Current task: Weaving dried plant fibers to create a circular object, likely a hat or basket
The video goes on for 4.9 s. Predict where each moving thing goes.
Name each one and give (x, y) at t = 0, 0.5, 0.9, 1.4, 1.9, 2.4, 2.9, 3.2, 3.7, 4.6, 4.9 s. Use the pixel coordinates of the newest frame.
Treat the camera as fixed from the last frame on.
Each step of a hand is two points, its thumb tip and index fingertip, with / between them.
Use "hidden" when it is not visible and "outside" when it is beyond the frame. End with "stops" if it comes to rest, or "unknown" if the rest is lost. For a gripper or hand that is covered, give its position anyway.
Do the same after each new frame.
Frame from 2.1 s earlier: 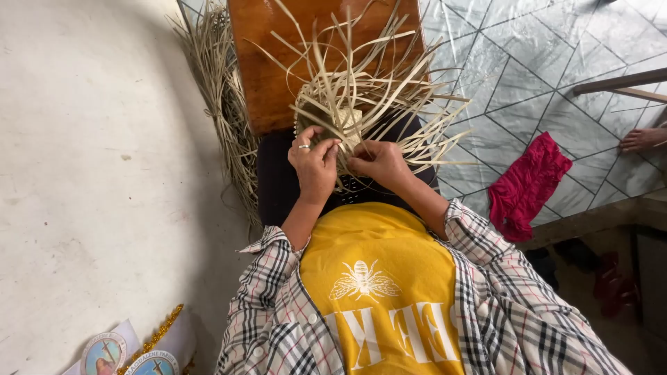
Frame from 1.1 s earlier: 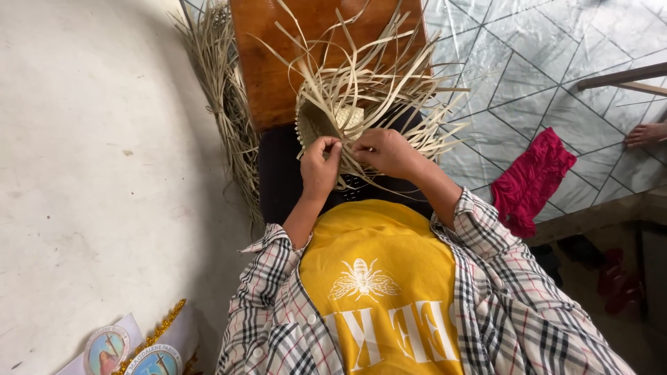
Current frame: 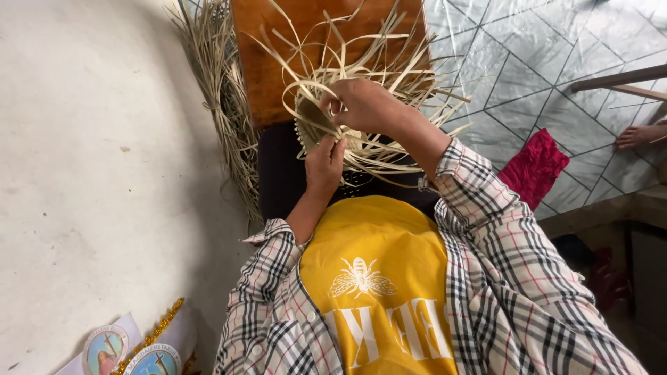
left hand: (342, 139)/(340, 144) (349, 150)/(334, 132) (350, 150)/(341, 144) (344, 142)/(344, 139) (339, 136)/(336, 141) (348, 151)/(340, 148) (336, 128)/(337, 145) (336, 129)/(339, 152) (333, 132)/(334, 149) (314, 142)/(317, 140) (320, 146)/(320, 136)
right hand: (335, 121)/(329, 108) (315, 118)/(328, 113) (321, 102)/(320, 104) (348, 166)/(353, 170) (351, 138)/(351, 145) (320, 92)/(312, 85) (353, 119)/(349, 110) (353, 122)/(361, 120) (358, 129)/(368, 134) (326, 136)/(331, 139) (331, 134)/(329, 129)

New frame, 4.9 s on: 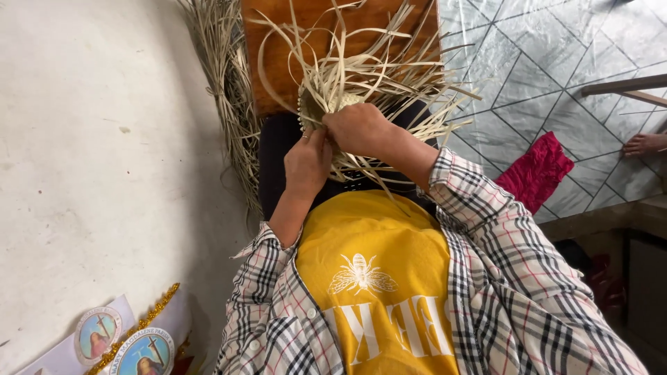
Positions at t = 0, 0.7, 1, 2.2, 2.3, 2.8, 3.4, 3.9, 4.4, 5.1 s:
partly woven straw basket with loose strands: (331, 109) (322, 114) (324, 115) (326, 120) (326, 120) (327, 120) (327, 121) (331, 121) (346, 130) (342, 119)
left hand: (325, 142)/(326, 132) (338, 125)/(325, 115) (329, 125)/(325, 130) (338, 146)/(331, 145) (338, 147)/(332, 142) (330, 136)/(333, 139) (344, 144)/(328, 166) (345, 153)/(341, 161) (349, 156)/(343, 162) (349, 145)/(349, 156)
right hand: (337, 130)/(334, 125) (331, 106)/(324, 101) (322, 115)/(317, 109) (322, 90)/(311, 85) (319, 97)/(310, 95) (310, 117)/(315, 114) (323, 138)/(321, 134) (326, 104)/(324, 96) (362, 100)/(366, 102) (341, 128)/(344, 126)

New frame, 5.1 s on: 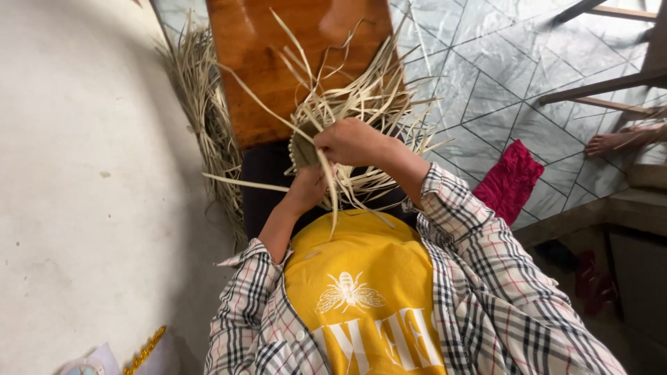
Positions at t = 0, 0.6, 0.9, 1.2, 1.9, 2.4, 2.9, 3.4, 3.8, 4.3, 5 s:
left hand: (331, 169)/(332, 180) (336, 164)/(331, 171) (336, 169)/(323, 186) (326, 165)/(322, 185) (324, 169)/(325, 164) (332, 169)/(328, 170) (325, 168)/(322, 163) (326, 170)/(321, 162) (333, 174)/(324, 165) (328, 166)/(324, 159) (320, 156)/(313, 176)
right hand: (323, 154)/(326, 151) (329, 153)/(327, 152) (314, 159)/(321, 159) (337, 184)/(337, 182) (340, 184)/(343, 181) (324, 165)/(324, 164) (315, 145)/(312, 144) (312, 147)/(317, 147) (316, 151)/(319, 150) (298, 133)/(299, 137) (380, 176)/(376, 183)

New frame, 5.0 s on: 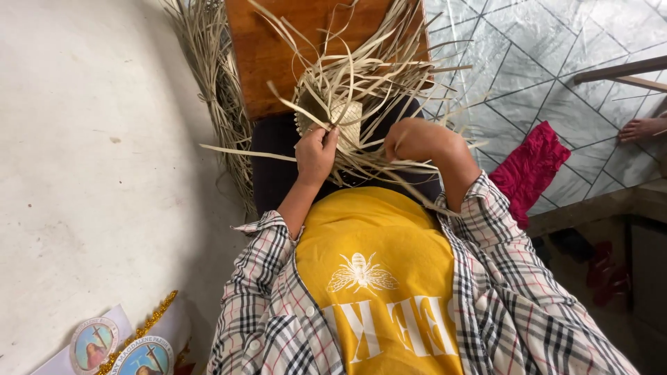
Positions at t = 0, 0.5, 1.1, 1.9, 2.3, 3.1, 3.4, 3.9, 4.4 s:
partly woven straw basket with loose strands: (329, 120) (325, 117) (332, 120) (344, 125) (344, 129) (339, 118) stops
left hand: (336, 124)/(327, 146) (335, 130)/(335, 135) (343, 140)/(341, 141) (323, 146)/(319, 146) (292, 151)/(291, 152) (348, 133)/(347, 153) (346, 131)/(349, 144) (348, 132)/(345, 131) (341, 129)/(343, 117)
right hand: (399, 148)/(393, 156) (347, 116)/(321, 113) (351, 126)/(354, 128) (365, 135)/(356, 132) (361, 134)/(358, 132) (364, 154)/(354, 157) (366, 145)/(367, 150) (362, 120)/(348, 105) (367, 140)/(366, 131)

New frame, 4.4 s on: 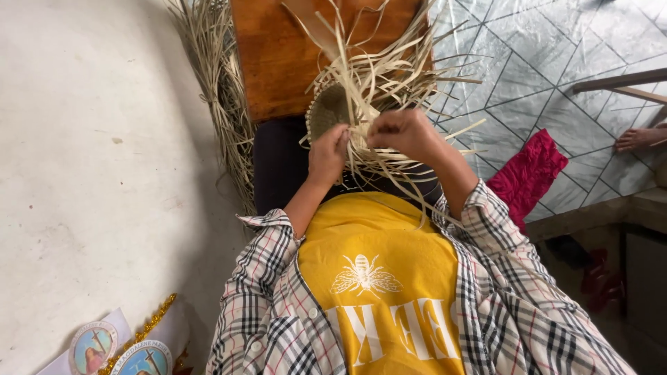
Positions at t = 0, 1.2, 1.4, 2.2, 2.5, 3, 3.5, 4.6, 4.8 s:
partly woven straw basket with loose strands: (342, 119) (338, 119) (334, 121) (335, 119) (335, 113) (336, 116) (328, 105) (311, 91) (309, 91)
left hand: (345, 132)/(347, 120) (342, 124)/(340, 142) (340, 124)/(339, 142) (335, 136)/(332, 144) (332, 129)/(326, 134) (220, 92)/(223, 68) (325, 103)/(326, 104) (308, 107)/(295, 114) (306, 100)/(291, 118)
right hand: (371, 143)/(370, 134) (339, 142)/(358, 123) (349, 144)/(355, 129) (346, 142)/(352, 144) (340, 125)/(338, 122) (339, 117)/(352, 124) (329, 104)/(334, 116) (316, 115)/(317, 117) (311, 114)/(313, 119)

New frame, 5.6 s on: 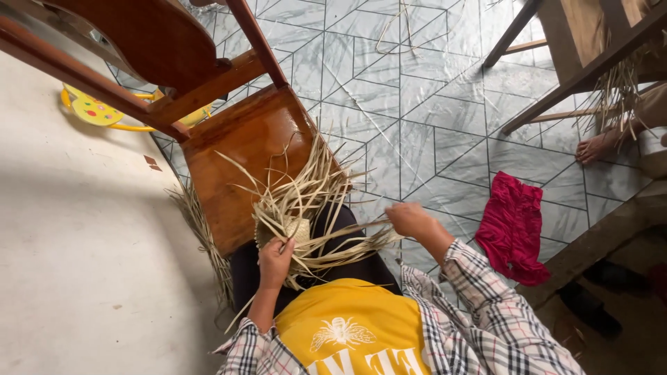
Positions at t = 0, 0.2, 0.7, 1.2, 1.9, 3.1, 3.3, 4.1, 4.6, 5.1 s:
partly woven straw basket with loose strands: (283, 233) (284, 235) (286, 236) (291, 235) (290, 241) (297, 227) (304, 230) (306, 234) stops
left hand: (295, 241)/(290, 243) (298, 240)/(297, 242) (293, 246)/(297, 252) (290, 255)/(290, 252) (273, 259)/(268, 245) (302, 232)/(303, 246) (310, 237)/(310, 248) (318, 245)/(320, 250) (328, 246)/(326, 249) (318, 245)/(320, 239)
right hand: (397, 223)/(392, 217) (344, 232)/(335, 216) (293, 241)/(278, 245) (296, 241)/(302, 242) (290, 249)/(289, 247) (312, 240)/(321, 244) (322, 240)/(326, 241) (325, 243)/(328, 241) (336, 252)/(338, 252) (334, 248)/(341, 247)

